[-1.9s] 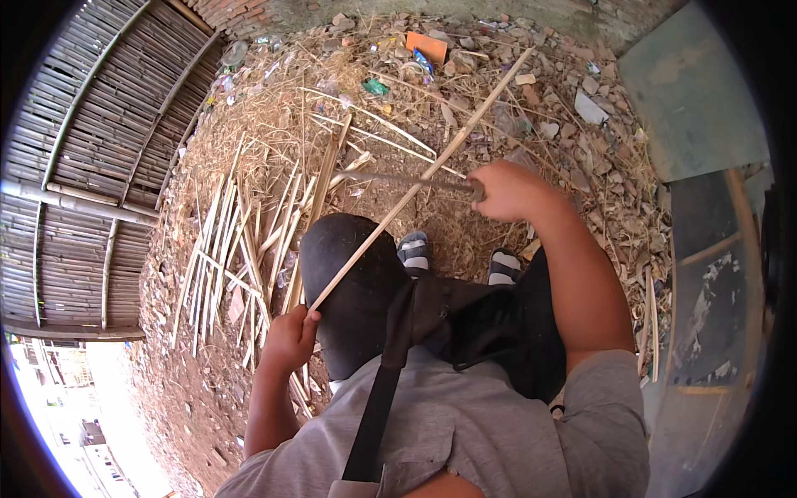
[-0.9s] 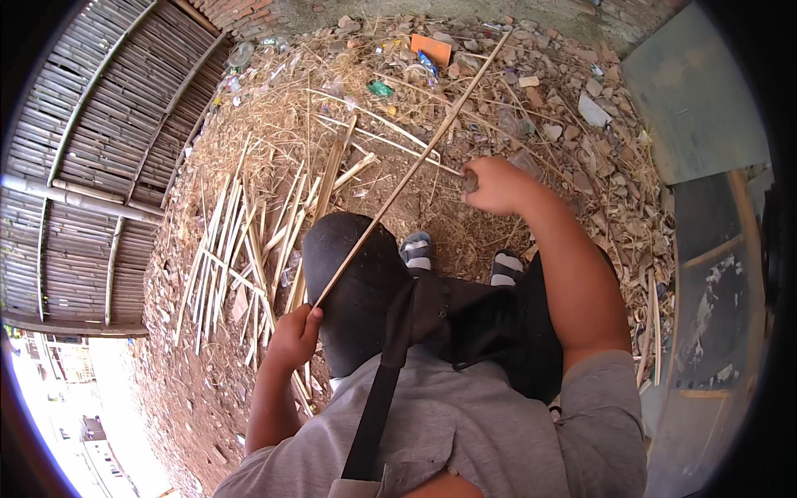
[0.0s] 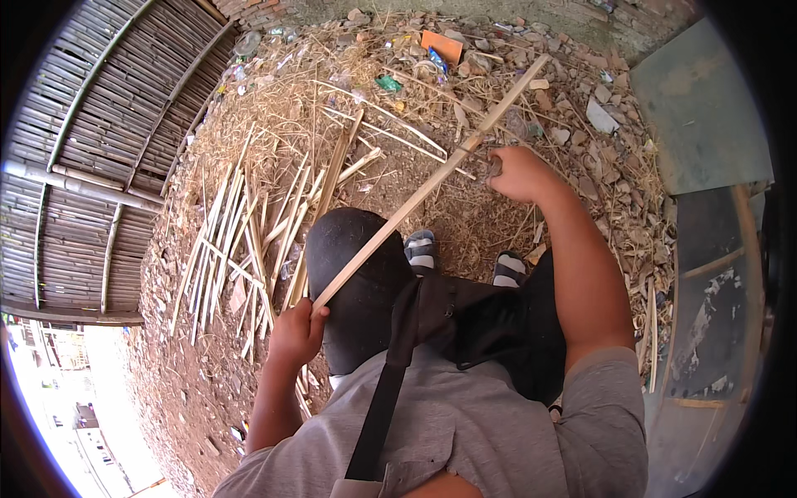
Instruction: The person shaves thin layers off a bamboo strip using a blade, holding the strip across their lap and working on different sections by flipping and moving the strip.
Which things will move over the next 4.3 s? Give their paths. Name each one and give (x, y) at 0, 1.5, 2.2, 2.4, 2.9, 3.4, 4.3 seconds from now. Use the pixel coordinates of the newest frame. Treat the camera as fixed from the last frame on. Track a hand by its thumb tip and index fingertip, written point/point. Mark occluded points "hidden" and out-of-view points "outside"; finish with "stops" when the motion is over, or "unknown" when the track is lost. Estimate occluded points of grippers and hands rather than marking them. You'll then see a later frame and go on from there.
curved machete blade: (463, 148) (421, 170) (478, 137) (415, 174) (422, 160) (435, 146) (473, 113)
right hand: (495, 187)/(495, 178) (475, 199)/(478, 183) (502, 174)/(506, 161) (477, 209)/(479, 188) (483, 194)/(487, 179) (494, 188)/(499, 178) (509, 176)/(517, 158)

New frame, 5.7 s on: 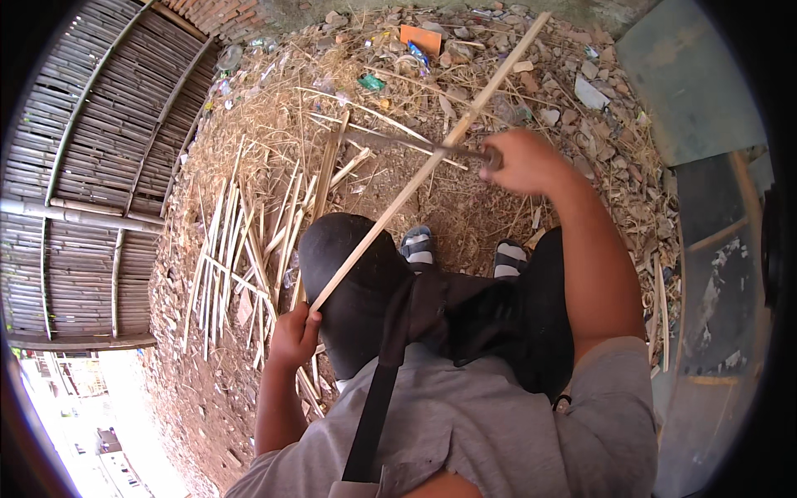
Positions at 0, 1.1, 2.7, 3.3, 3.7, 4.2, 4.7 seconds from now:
long bamboo strip: (432, 162) (422, 160) (420, 161) (418, 163) (425, 166) (416, 181) (418, 185)
curved machete blade: (426, 144) (460, 134) (381, 205) (458, 145) (404, 162) (475, 122) (472, 135)
left hand: (319, 314)/(305, 326) (314, 309)/(305, 325) (313, 310)/(306, 326) (313, 309)/(305, 325) (306, 320)/(299, 335) (290, 334)/(283, 350) (293, 332)/(283, 347)
right hand: (486, 178)/(494, 163) (480, 166)/(485, 155) (463, 207)/(465, 193) (480, 177)/(482, 162) (477, 186)/(482, 173) (492, 172)/(495, 150) (490, 172)/(493, 147)

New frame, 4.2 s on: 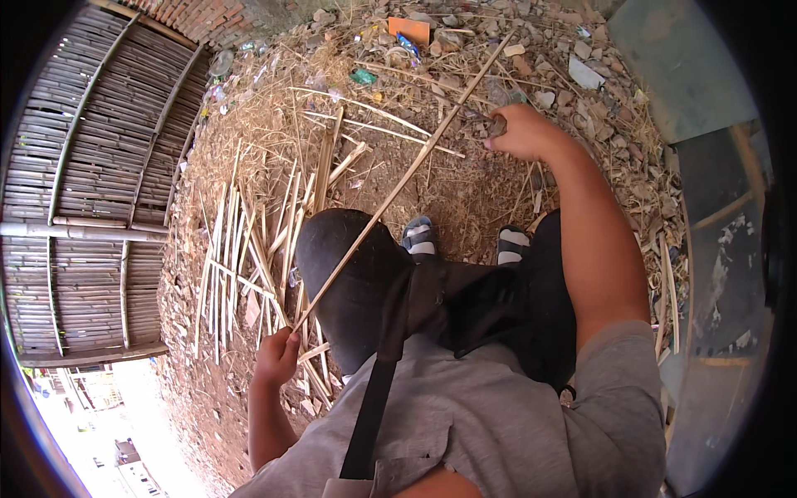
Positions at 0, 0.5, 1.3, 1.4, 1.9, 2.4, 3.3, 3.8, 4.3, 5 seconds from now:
long bamboo strip: (410, 172) (412, 176) (414, 182) (416, 182) (417, 179) (418, 176) (419, 179) (424, 174) (419, 174) (405, 144)
curved machete blade: (463, 108) (461, 121) (467, 114) (472, 110) (461, 124) (417, 131) (437, 117) (415, 131) (503, 83) (386, 172)
left hand: (294, 333)/(289, 349) (297, 331)/(288, 347) (300, 332)/(291, 345) (298, 331)/(290, 344) (300, 331)/(291, 344) (301, 331)/(292, 345) (301, 331)/(292, 344) (303, 332)/(293, 342) (300, 338)/(295, 336) (310, 332)/(314, 335)
right hand: (483, 157)/(486, 134) (482, 157)/(484, 132) (488, 157)/(491, 134) (489, 149)/(495, 125) (488, 158)/(488, 133) (484, 158)/(489, 136) (491, 153)/(494, 130) (490, 157)/(495, 138) (513, 117)/(523, 96) (472, 175)/(477, 165)

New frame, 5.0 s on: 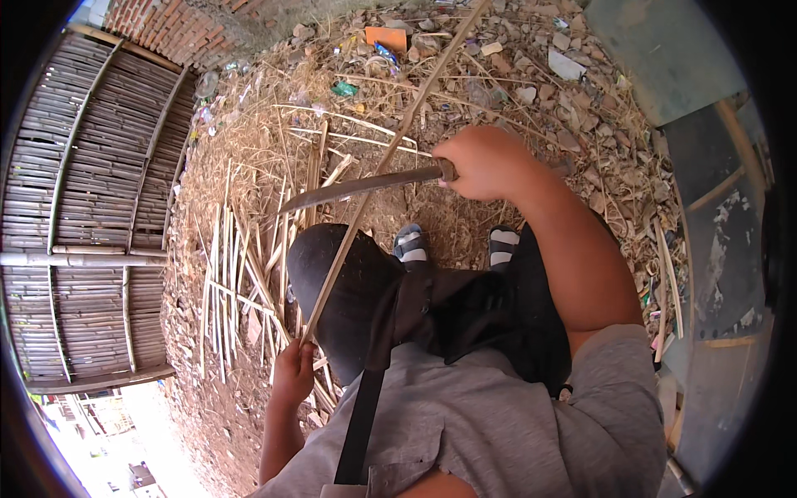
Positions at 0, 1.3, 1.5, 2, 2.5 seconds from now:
curved machete blade: (367, 184) (384, 130) (403, 93) (398, 97) (388, 117)
right hand: (454, 180)/(458, 171) (461, 145)/(459, 140) (471, 132)/(474, 126) (466, 135)/(467, 129) (463, 148)/(462, 140)

